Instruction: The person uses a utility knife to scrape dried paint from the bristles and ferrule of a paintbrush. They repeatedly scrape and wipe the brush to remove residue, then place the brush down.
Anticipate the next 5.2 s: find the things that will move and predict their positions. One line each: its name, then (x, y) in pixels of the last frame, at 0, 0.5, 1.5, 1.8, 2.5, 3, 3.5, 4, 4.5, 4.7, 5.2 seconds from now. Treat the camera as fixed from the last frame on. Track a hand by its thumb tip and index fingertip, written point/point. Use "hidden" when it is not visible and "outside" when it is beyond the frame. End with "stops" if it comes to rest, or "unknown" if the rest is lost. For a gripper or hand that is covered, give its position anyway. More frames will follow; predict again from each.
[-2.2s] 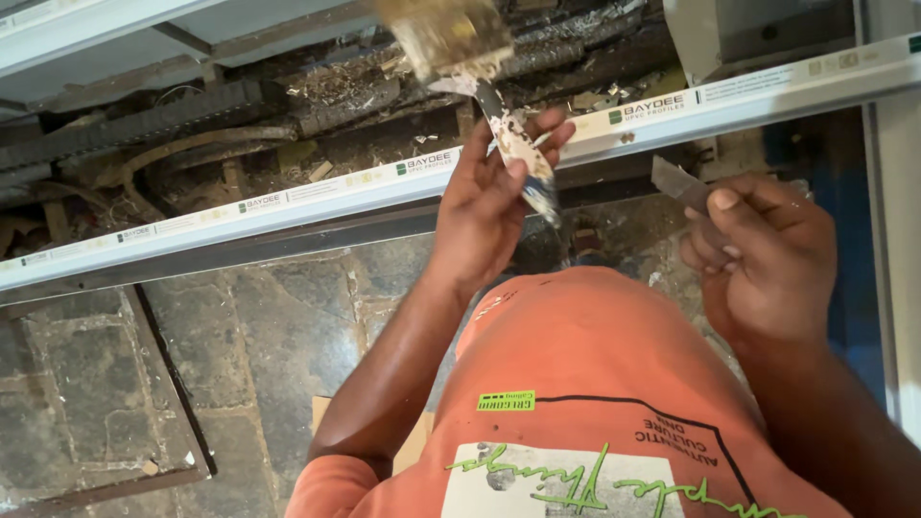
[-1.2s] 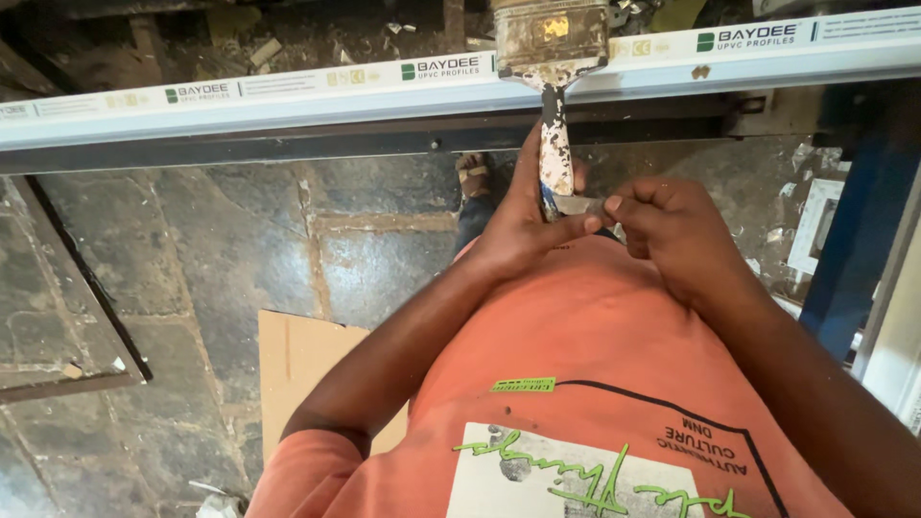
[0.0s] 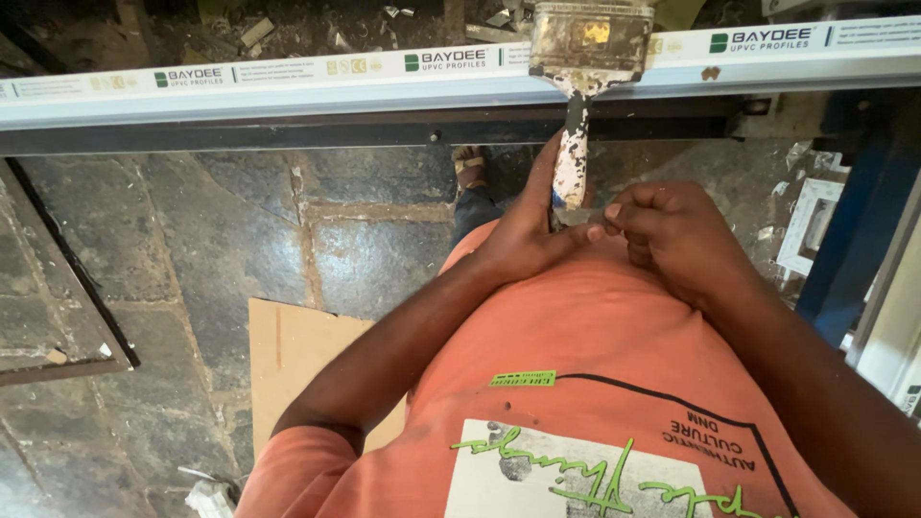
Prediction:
paintbrush with paint-crusted handle: (581, 86) (598, 92) (621, 90) (616, 92) (605, 79) (605, 82) (609, 81) (613, 80) (626, 68) (624, 68) (623, 77)
utility knife with dark blade: (590, 220) (586, 196) (589, 198) (590, 182) (584, 204) (617, 147) (617, 134) (613, 144) (593, 178) (584, 190) (598, 175)
left hand: (612, 225)/(573, 113) (604, 196)/(582, 133) (598, 208)/(582, 138) (583, 180)/(576, 153) (579, 218)/(581, 129) (585, 219)/(587, 135) stops
right hand: (613, 210)/(612, 230) (614, 192)/(606, 209) (611, 193)/(610, 210) (616, 183)/(611, 201) (607, 200)/(600, 215) (632, 152)/(626, 170) (628, 144)/(624, 156) (622, 154)/(615, 167) (617, 169)/(612, 186) (614, 169)/(610, 181) (621, 167)/(618, 178)

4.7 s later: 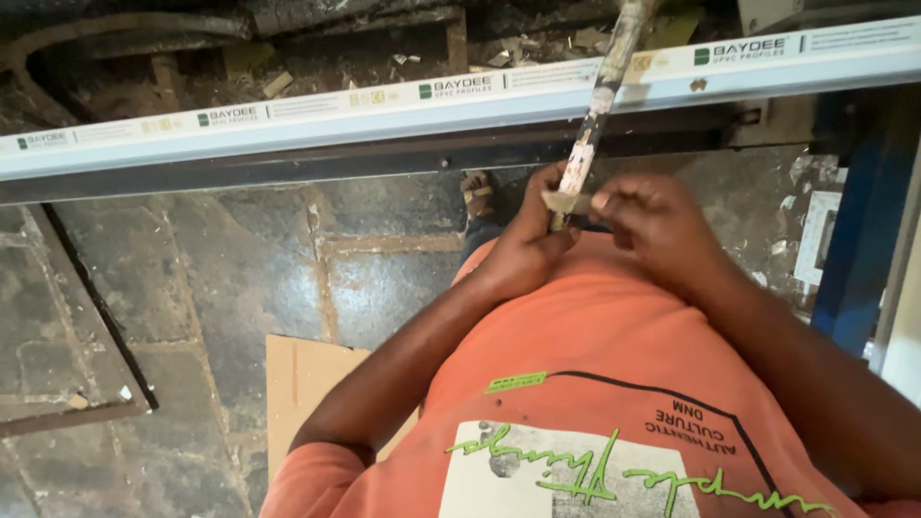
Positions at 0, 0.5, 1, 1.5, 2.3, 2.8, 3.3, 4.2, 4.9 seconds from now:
paintbrush with paint-crusted handle: (606, 86) (607, 96) (602, 94) (599, 87) (625, 98) (627, 98) (630, 98) (641, 84) (449, 74)
utility knife with dark blade: (578, 204) (591, 189) (580, 209) (618, 175) (602, 177) (613, 160) (617, 148) (683, 145) (784, 134)
left hand: (584, 229)/(580, 149) (580, 234)/(583, 156) (580, 227)/(582, 153) (587, 222)/(582, 147) (588, 227)/(586, 155) (589, 227)/(587, 155) (588, 230)/(588, 156) (600, 214)/(591, 144) (458, 189)/(447, 157)
right hand: (605, 181)/(602, 194) (612, 179)/(611, 191) (600, 201)/(597, 215) (645, 174)/(633, 185) (626, 164)/(621, 180) (632, 154)/(628, 168) (630, 148)/(626, 166) (715, 145)/(706, 155) (790, 153)/(795, 131)

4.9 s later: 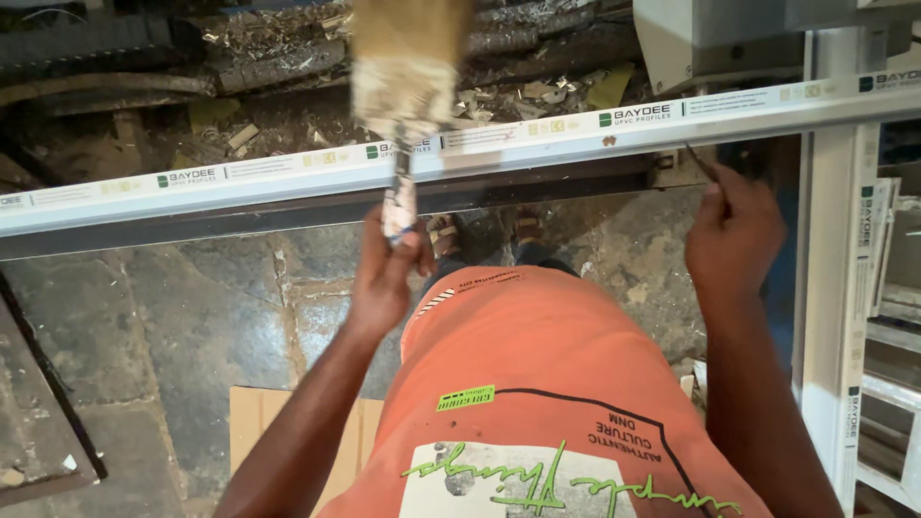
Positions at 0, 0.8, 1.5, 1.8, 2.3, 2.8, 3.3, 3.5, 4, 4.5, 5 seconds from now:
paintbrush with paint-crusted handle: (403, 122) (285, 204) (262, 156) (271, 107) (440, 15) (602, 23) (562, 34) outside (408, 181) (480, 265) (458, 289)
utility knife with dark blade: (705, 167) (696, 200) (751, 179) (697, 149) (799, 132) (901, 141) (860, 183) outside (853, 148) (801, 164) (750, 157)
left hand: (416, 226)/(406, 197) (320, 288)/(290, 252) (310, 267)/(299, 236) (358, 290)/(306, 216) (508, 287)/(436, 159) (643, 328)/(595, 127) (635, 284)/(564, 98) (499, 175)/(446, 47) outside (384, 118)/(494, 78) (323, 113)/(454, 122)
right hand: (711, 183)/(714, 164) (708, 207)/(706, 203) (746, 197)/(726, 176) (726, 164)/(703, 157) (804, 171)/(805, 152) outside/(874, 160) (917, 213)/(839, 184) outside/(904, 203) (855, 138)/(839, 118) (816, 195)/(826, 156) (766, 187)/(770, 155)

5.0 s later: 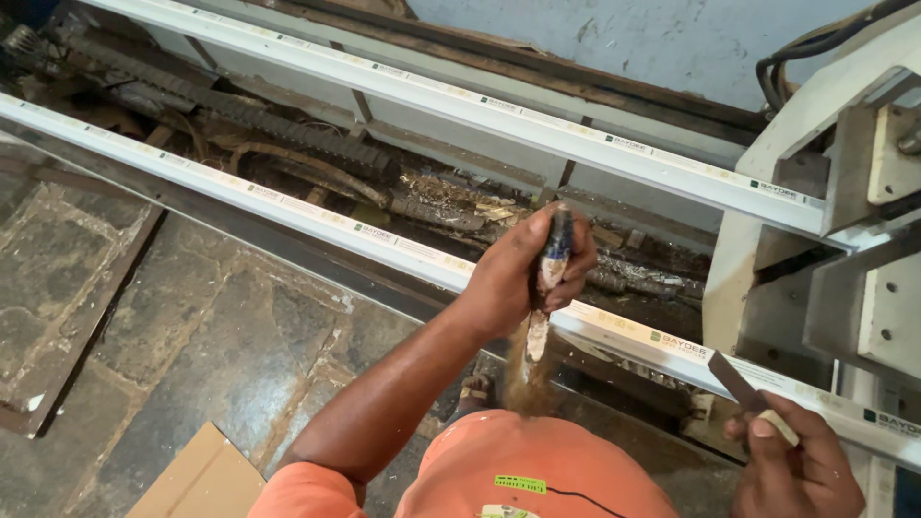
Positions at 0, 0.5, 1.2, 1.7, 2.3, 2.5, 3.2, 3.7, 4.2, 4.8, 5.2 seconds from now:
paintbrush with paint-crusted handle: (538, 317) (526, 286) (594, 376) (591, 371) (604, 339) (605, 339) (600, 368) (593, 368) (588, 372) (544, 358) (523, 260)
utility knife with dark blade: (750, 399) (741, 394) (663, 331) (656, 321) (644, 317) (642, 318) (644, 324) (649, 312) (648, 314) (686, 355) (705, 374)
left hand: (534, 213)/(573, 246) (504, 213)/(523, 181) (663, 363)/(641, 233) (666, 353)/(654, 250) (657, 341)/(639, 247) (654, 343)/(637, 244) (654, 351)/(646, 255) (652, 328)/(660, 287) (643, 329)/(643, 303) (572, 256)/(581, 271) (534, 279)/(509, 231)
right hand: (758, 425)/(766, 406) (752, 414)/(756, 406) (692, 339)/(682, 347) (687, 324)/(685, 335) (676, 317)/(667, 331) (673, 321)/(662, 333) (670, 324)/(672, 334) (686, 317)/(676, 327) (686, 317)/(674, 333) (760, 308)/(742, 310) (646, 321)/(635, 331)

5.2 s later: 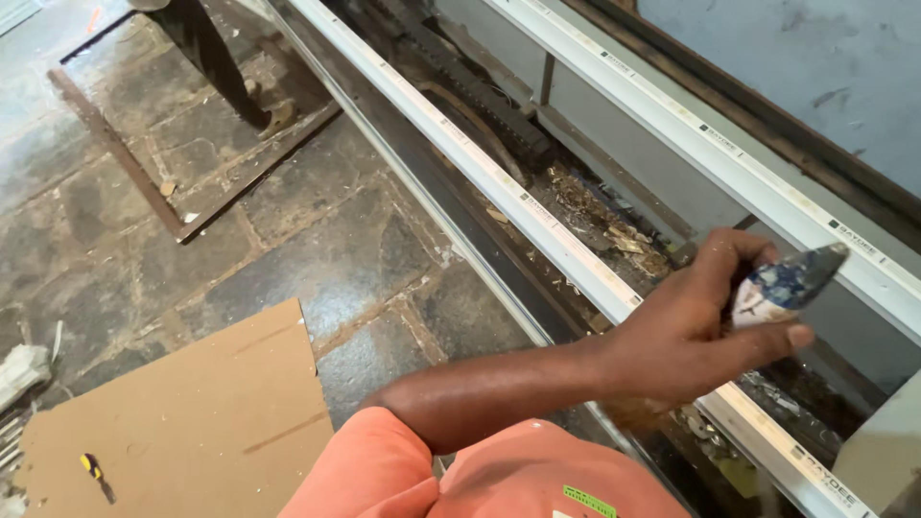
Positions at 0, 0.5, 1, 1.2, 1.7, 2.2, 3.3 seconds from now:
paintbrush with paint-crusted handle: (755, 305) outside hidden hidden hidden hidden hidden
long white uPVC profile: (518, 206) (518, 206) (518, 206) (518, 206) (518, 206) (518, 206) (517, 168)
left hand: (817, 332)/(773, 269) (916, 385)/outside unknown
right hand: (804, 433)/(781, 436) outside outside unknown

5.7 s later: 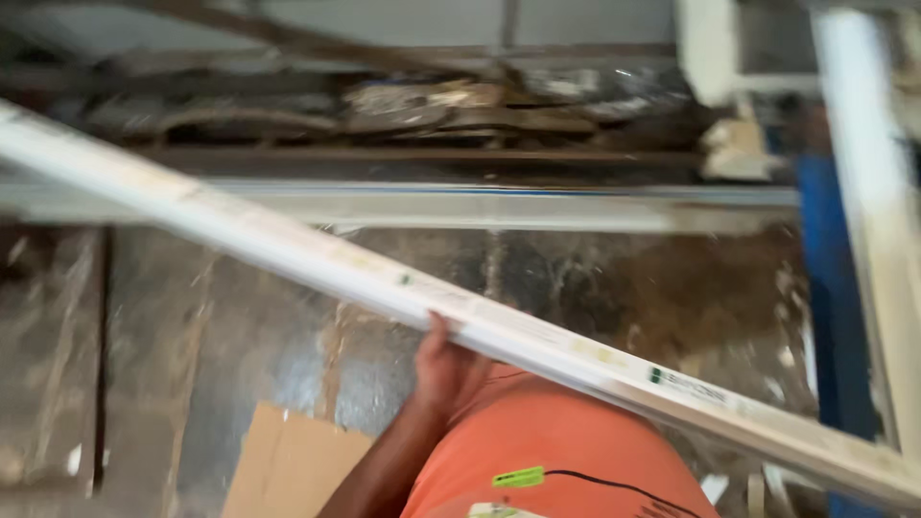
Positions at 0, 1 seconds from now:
long white uPVC profile: (439, 309) (701, 152)
left hand: (429, 307)/(476, 290) (368, 148)/(373, 194)
right hand: (800, 440)/(879, 424) (723, 171)/(761, 144)

